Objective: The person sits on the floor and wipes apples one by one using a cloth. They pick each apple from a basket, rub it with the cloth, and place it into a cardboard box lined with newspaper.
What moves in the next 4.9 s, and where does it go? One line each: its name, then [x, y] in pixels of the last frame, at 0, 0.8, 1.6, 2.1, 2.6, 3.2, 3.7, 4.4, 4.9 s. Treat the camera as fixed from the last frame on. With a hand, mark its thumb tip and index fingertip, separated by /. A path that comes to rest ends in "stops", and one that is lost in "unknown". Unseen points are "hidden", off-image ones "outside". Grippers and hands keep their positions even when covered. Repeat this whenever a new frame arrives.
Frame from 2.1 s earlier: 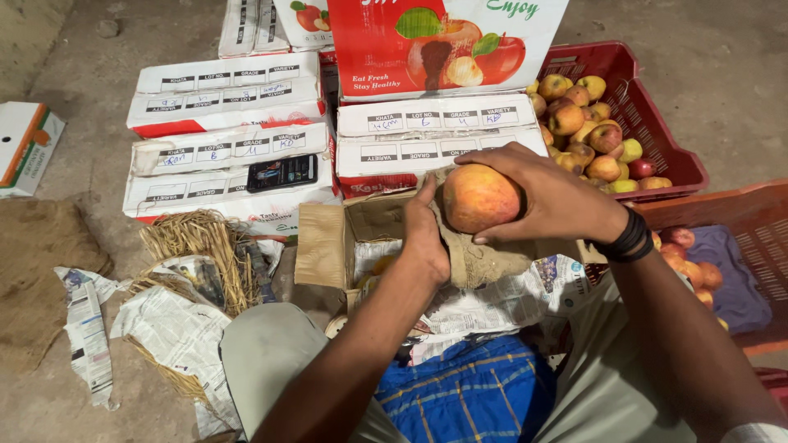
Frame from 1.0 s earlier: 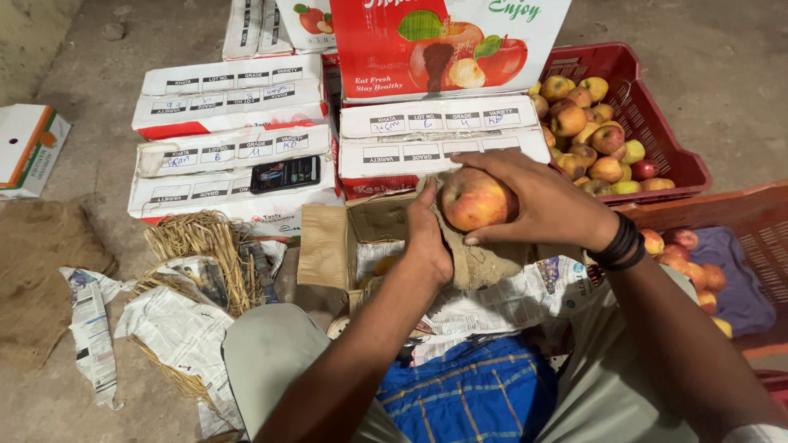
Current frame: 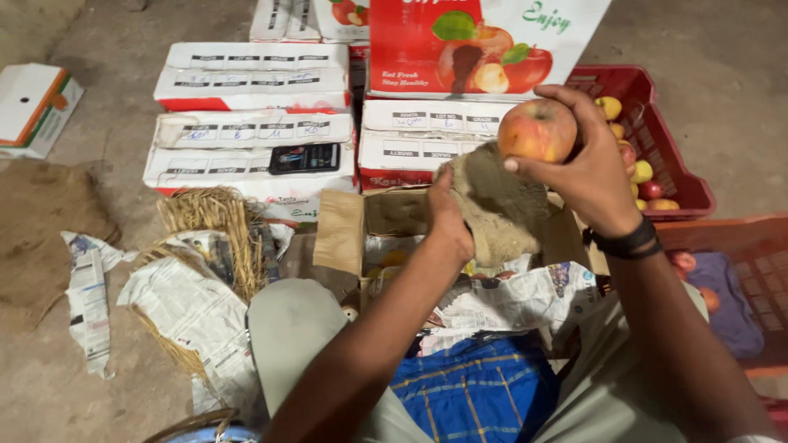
tan burlap cloth: [495, 207] [460, 189] [462, 176] [461, 173] [430, 168] [474, 213] [489, 227] stops
yellow apple with red blush: hidden hidden hidden hidden [549, 128] [496, 173] [496, 177] [491, 194] [495, 180]
left hand: [448, 166]/[488, 159] [414, 166]/[443, 161] [409, 151]/[439, 141] [408, 148]/[439, 138] [381, 148]/[411, 133] [438, 152]/[469, 154] [443, 159]/[479, 160] [443, 163]/[480, 172] [441, 156]/[474, 161]
right hand: [508, 167]/[540, 93] [568, 96]/[558, 99] [410, 244]/[410, 244] [418, 250]/[419, 250] [569, 139]/[548, 103] [494, 208]/[498, 147] [508, 212]/[515, 149] [497, 198]/[500, 169] [506, 185]/[504, 151]

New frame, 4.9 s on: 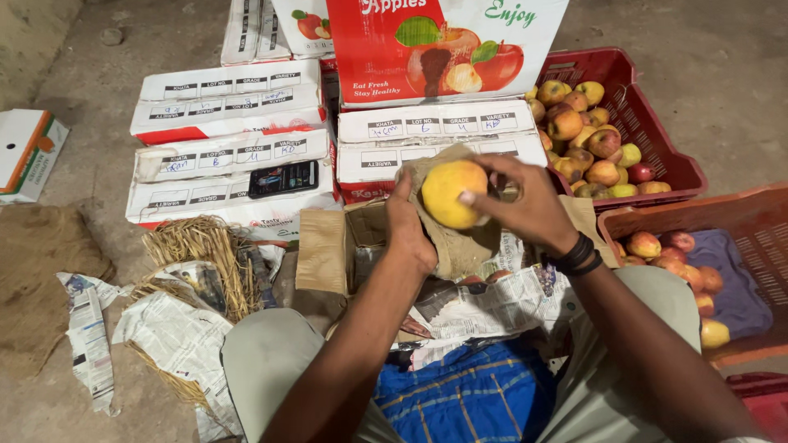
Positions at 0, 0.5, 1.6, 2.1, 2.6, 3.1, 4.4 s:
yellow apple with red blush: [454, 193] [456, 189] [474, 192] [470, 203] [469, 206] [467, 196] [463, 205]
left hand: [405, 171]/[440, 173] [408, 173]/[448, 173] [421, 176]/[462, 182] [420, 178]/[463, 181] [421, 170]/[467, 174] [418, 168]/[453, 175] [406, 167]/[445, 168]
right hand: [464, 198]/[462, 163] [462, 202]/[467, 161] [474, 192]/[473, 158] [453, 237]/[459, 167] [475, 240]/[464, 170] [466, 229]/[465, 159] [468, 244]/[465, 165]

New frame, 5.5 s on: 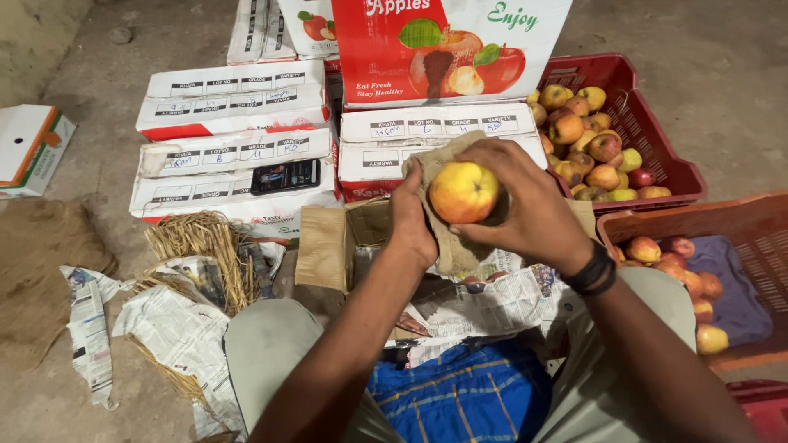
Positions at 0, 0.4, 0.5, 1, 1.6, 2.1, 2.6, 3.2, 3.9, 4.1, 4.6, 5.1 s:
tan burlap cloth: [453, 234] [467, 225] [468, 229] [462, 233] [472, 233] [467, 231] [459, 233] [456, 233] [452, 244] [458, 232] [462, 234] [461, 228]
yellow apple with red blush: [463, 193] [477, 162] [479, 170] [466, 159] [473, 166] [474, 162] [468, 170] [458, 180] [456, 208] [466, 169] [468, 174] [472, 161]
left hand: [413, 161]/[450, 165] [424, 160]/[462, 165] [426, 162]/[470, 167] [426, 165]/[461, 166] [437, 163]/[474, 169] [431, 161]/[470, 168] [428, 154]/[467, 167] [423, 149]/[463, 163] [420, 159]/[450, 170] [429, 158]/[456, 153] [431, 157]/[465, 160] [423, 151]/[462, 158]
right hand: [457, 230]/[460, 156] [467, 202]/[479, 127] [470, 207]/[481, 123] [444, 196]/[483, 126] [472, 208]/[479, 136] [476, 205]/[477, 134] [472, 212]/[470, 139] [466, 231]/[452, 158] [461, 253]/[450, 169] [462, 220]/[457, 144] [465, 214]/[469, 149] [461, 200]/[467, 133]

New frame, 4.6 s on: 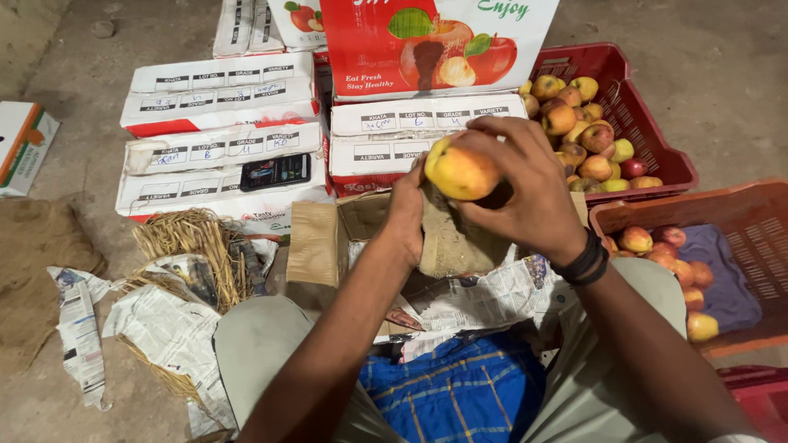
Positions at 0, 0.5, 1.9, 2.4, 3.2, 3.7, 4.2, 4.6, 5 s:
tan burlap cloth: [458, 229] [457, 222] [442, 233] [448, 229] [446, 232] [454, 234] [438, 225] [444, 195] [412, 178]
yellow apple with red blush: [462, 167] [463, 155] [442, 192] [437, 179] [445, 192] [462, 193] [453, 191] [560, 114] [652, 132]
left hand: [426, 151]/[461, 154] [418, 145]/[457, 152] [405, 159]/[436, 175] [403, 156]/[442, 160] [402, 159]/[446, 165] [414, 162]/[452, 175] [399, 157]/[432, 159] [397, 153]/[441, 154] [364, 141]/[400, 136]
right hand: [459, 208]/[463, 142] [455, 194]/[460, 125] [449, 233]/[444, 151] [448, 222]/[445, 147] [451, 228]/[449, 153] [465, 230]/[454, 159] [458, 228]/[459, 152] [535, 143]/[572, 83] [648, 126]/[656, 99]

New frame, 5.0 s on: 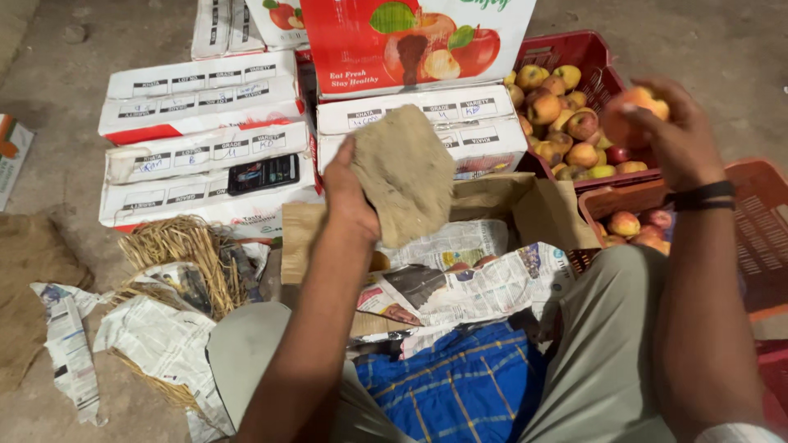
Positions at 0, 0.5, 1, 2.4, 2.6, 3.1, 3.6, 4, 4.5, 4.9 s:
tan burlap cloth: [401, 175] [368, 170] [371, 161] [424, 200] [422, 210] [421, 208] [427, 214] [440, 223] [443, 228] [434, 228]
yellow apple with red blush: [634, 118] [655, 228] stops
yellow and red apple: [378, 261] [378, 261] hidden [432, 156] [412, 172] [418, 164] [427, 175] [427, 189] stops
left hand: [351, 140]/[387, 133] [313, 138]/[348, 125] [312, 132]/[346, 117] [385, 142]/[417, 142] [372, 144]/[412, 145] [365, 152]/[408, 146] [369, 160]/[410, 152] [377, 162]/[418, 159] [379, 167]/[425, 169] [375, 172]/[416, 164]
right hand: [630, 113]/[637, 85] [634, 162]/[640, 161] [373, 281]/[359, 266] [436, 188]/[440, 112] [421, 207]/[417, 136] [428, 205]/[422, 146] [429, 197]/[422, 142] [435, 181]/[427, 151] [434, 195]/[422, 155] [429, 220]/[418, 154]

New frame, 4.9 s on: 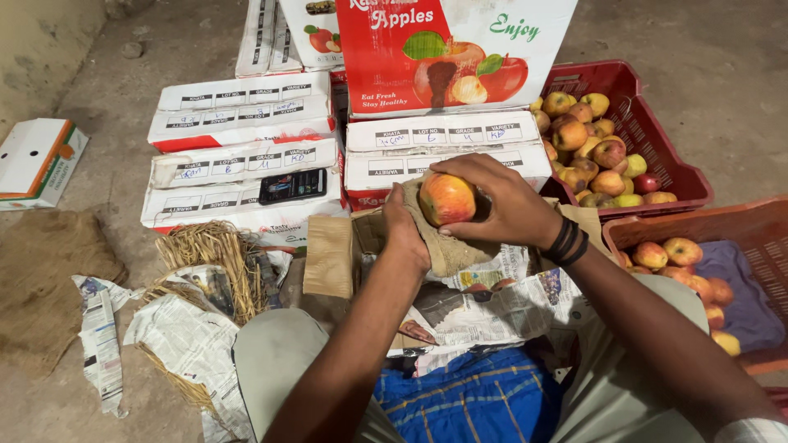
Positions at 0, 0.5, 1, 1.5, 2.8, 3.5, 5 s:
tan burlap cloth: [451, 241] [459, 239] [461, 241] [446, 245] [442, 248] [433, 230] [453, 233]
yellow and red apple: [447, 201] [453, 199] [455, 203] [452, 216] [438, 209] [440, 211] [445, 198]
left hand: [396, 183]/[436, 178] [403, 188]/[442, 182] [404, 185]/[442, 187] [398, 176]/[430, 187] [389, 187]/[427, 183] [384, 174]/[410, 172] [398, 183]/[438, 185]
right hand: [446, 231]/[438, 168] [450, 207]/[447, 162] [453, 217]/[445, 159] [456, 251]/[432, 180] [442, 232]/[424, 171] [432, 216]/[434, 180] [457, 177]/[442, 171]

